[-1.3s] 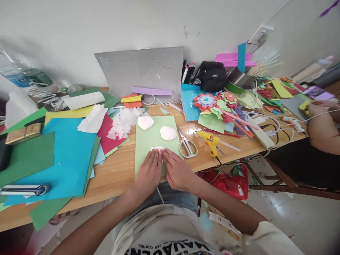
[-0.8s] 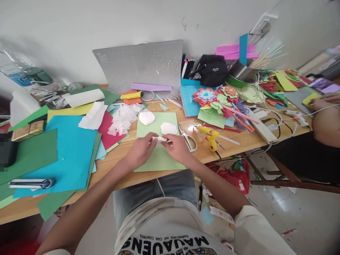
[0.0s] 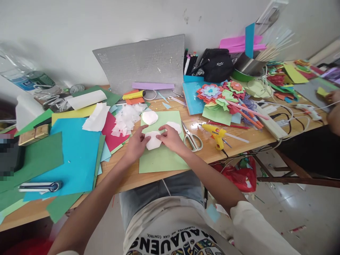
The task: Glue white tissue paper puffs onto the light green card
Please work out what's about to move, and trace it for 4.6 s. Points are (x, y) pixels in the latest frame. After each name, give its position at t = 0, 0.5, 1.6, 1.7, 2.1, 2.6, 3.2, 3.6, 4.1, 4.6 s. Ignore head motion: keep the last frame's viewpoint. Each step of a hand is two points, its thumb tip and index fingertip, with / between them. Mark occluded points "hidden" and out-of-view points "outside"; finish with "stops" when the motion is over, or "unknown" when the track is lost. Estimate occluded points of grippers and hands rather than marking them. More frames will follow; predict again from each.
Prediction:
yellow hot glue gun: (217, 133) (217, 133) (217, 133) (217, 133) (217, 133) (217, 133) (217, 133) (217, 133) (216, 132) (228, 127)
left hand: (149, 136)/(149, 129) (148, 139)/(150, 134) (150, 148)/(151, 137) (151, 150)/(154, 139) (148, 149)/(156, 142) (152, 162)/(157, 143) (152, 147)/(155, 139) stops
right hand: (157, 136)/(158, 131) (156, 137)/(156, 133) (155, 149)/(154, 137) (155, 149)/(154, 137) (156, 147)/(154, 136) (156, 152)/(154, 136) (160, 146)/(153, 132) (197, 159)/(193, 158) (212, 138)/(217, 137) (219, 134)/(218, 137)

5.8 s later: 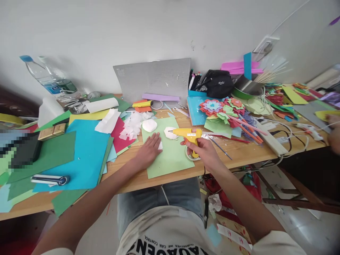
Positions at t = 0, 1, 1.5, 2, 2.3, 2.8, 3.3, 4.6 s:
white tissue paper puff: (158, 144) (157, 144) (157, 144) (157, 163) stops
yellow hot glue gun: (189, 135) (194, 133) (183, 134) (163, 142) (160, 141) (164, 146) (159, 138) (161, 137)
left hand: (161, 149)/(161, 140) (162, 151)/(163, 140) (150, 154)/(160, 144) (156, 174)/(162, 163) stops
right hand: (186, 141)/(185, 144) (191, 140)/(191, 142) (182, 139)/(181, 143) (165, 147)/(168, 152) (164, 147)/(168, 151) (167, 151)/(170, 154) (164, 144)/(166, 147) (164, 142)/(167, 143)

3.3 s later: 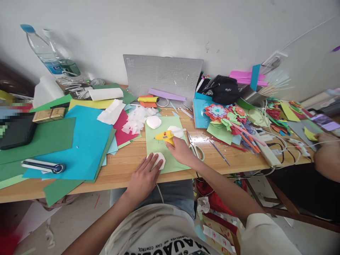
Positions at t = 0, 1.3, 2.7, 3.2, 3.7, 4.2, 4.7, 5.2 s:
yellow hot glue gun: (165, 136) (167, 135) (173, 140) (165, 139) (172, 142) (169, 142) (166, 139) (173, 144)
right hand: (167, 143)/(169, 146) (168, 141)/(169, 142) (174, 146)/(175, 146) (166, 145)/(167, 146) (172, 148)/(173, 149) (170, 148)/(171, 149) (167, 145)/(169, 145) (173, 151)/(174, 151)

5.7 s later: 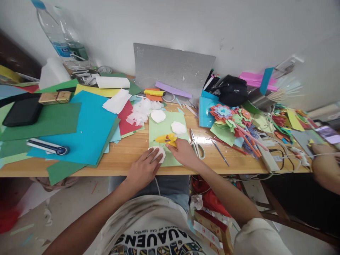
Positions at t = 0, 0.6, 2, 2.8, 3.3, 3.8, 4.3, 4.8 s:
yellow hot glue gun: (167, 139) (168, 132) (166, 132) (174, 134) (174, 134) (172, 138) (172, 139) (172, 142)
right hand: (168, 145)/(168, 144) (168, 138)/(170, 138) (166, 138)/(167, 138) (173, 140)/(175, 141) (174, 140)/(176, 141) (173, 144)/(174, 144) (172, 145)/(173, 145) (174, 147)/(174, 148)

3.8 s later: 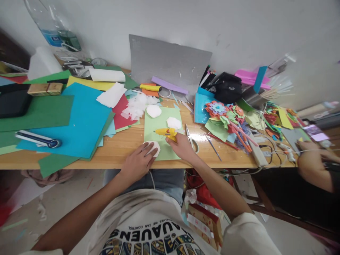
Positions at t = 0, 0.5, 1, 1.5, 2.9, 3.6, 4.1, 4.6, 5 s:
white tissue paper puff: (152, 149) (153, 149) (152, 149) (153, 150) (153, 150) (153, 150) (153, 150) (153, 148) (149, 126)
yellow hot glue gun: (167, 132) (167, 134) (167, 136) (173, 133) (169, 136) (163, 137) (178, 133) (219, 137) (214, 136)
left hand: (154, 157)/(157, 150) (154, 157)/(158, 150) (154, 158)/(158, 151) (154, 158)/(157, 152) (154, 158)/(157, 151) (154, 158)/(157, 152) (154, 158)/(157, 152) (144, 157)/(157, 148) (140, 135)/(149, 123)
right hand: (167, 138)/(169, 139) (167, 139)/(168, 140) (168, 142)/(168, 143) (173, 139)/(174, 140) (169, 142)/(170, 143) (164, 142)/(167, 144) (174, 139)/(173, 140) (213, 140)/(212, 144) (208, 139)/(209, 141)

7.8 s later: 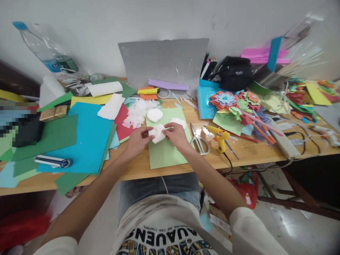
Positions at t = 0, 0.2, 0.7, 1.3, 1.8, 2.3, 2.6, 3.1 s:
left hand: (157, 136)/(153, 129) (157, 140)/(153, 130) (156, 139)/(154, 130) (153, 142)/(155, 132) (155, 154)/(157, 137) (156, 158)/(158, 140) (153, 150)/(160, 139) (150, 152)/(158, 141)
right hand: (162, 131)/(163, 128) (162, 132)/(163, 128) (162, 132)/(162, 129) (157, 144)/(153, 134) (159, 151)/(155, 135) (153, 159)/(155, 133) (153, 151)/(154, 132) (153, 155)/(155, 133)

